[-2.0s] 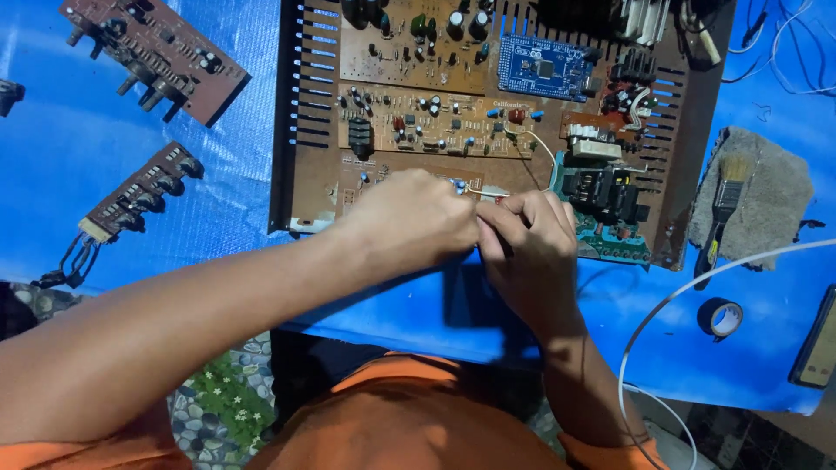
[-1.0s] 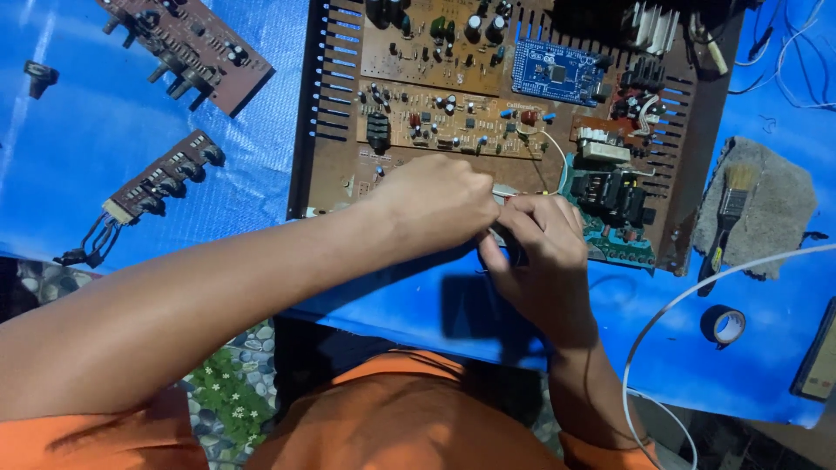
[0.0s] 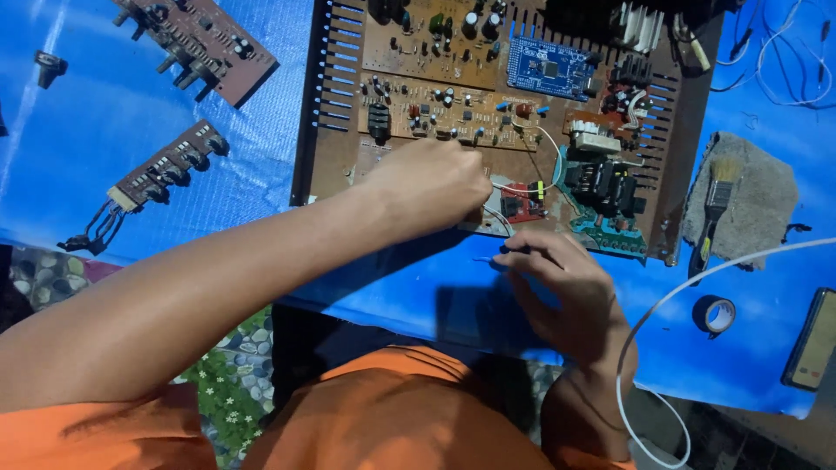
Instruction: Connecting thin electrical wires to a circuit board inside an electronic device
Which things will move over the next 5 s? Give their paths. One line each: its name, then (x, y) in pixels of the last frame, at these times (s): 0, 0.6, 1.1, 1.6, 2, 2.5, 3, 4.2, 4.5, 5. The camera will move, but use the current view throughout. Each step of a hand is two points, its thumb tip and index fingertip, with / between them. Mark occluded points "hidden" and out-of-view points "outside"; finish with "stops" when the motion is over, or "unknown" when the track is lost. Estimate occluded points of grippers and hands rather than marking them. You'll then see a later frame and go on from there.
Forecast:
thin blue-grey wire: (507, 232) (503, 244) (514, 217) (519, 210) (522, 211) (519, 209) (523, 209) (515, 211) (512, 212) (508, 214)
right hand: (504, 263)/(492, 254) (500, 252)/(509, 253) (528, 224)/(524, 218) (533, 215)/(531, 211) (540, 214)/(536, 209) (531, 216)/(533, 210) (540, 215)/(540, 211) (520, 224)/(526, 224) (515, 227)/(521, 230) (509, 225)/(515, 233)

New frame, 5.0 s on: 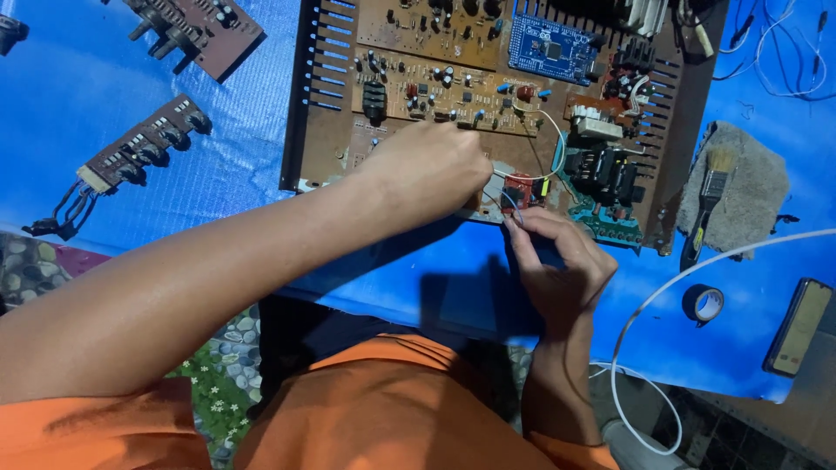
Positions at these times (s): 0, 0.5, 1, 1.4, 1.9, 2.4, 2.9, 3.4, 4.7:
right hand: (511, 214)/(518, 223) (515, 212)/(522, 223) (516, 211)/(516, 221) (514, 209)/(516, 220) (513, 212)/(525, 215) (519, 212)/(524, 213) (519, 210)/(522, 214) (512, 209)/(518, 214) (514, 209)/(526, 205)

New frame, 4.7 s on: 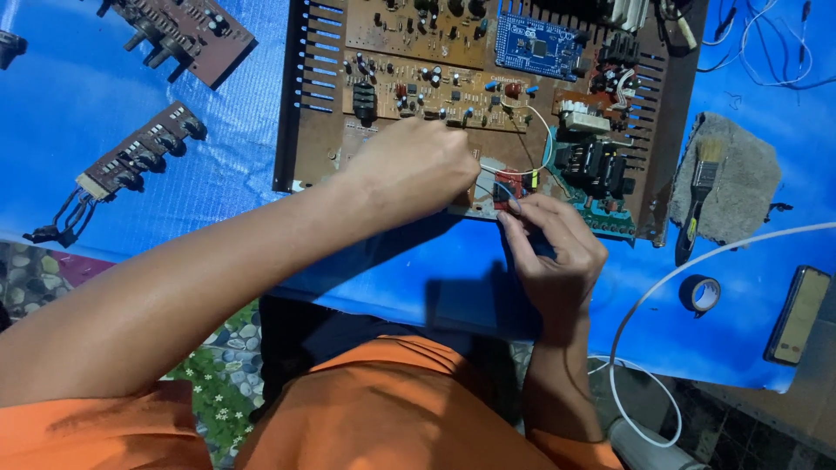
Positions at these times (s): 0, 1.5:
left hand: (455, 163)/(447, 169) (287, 305)/(261, 299)
right hand: (503, 207)/(515, 202) (536, 215)/(535, 205)

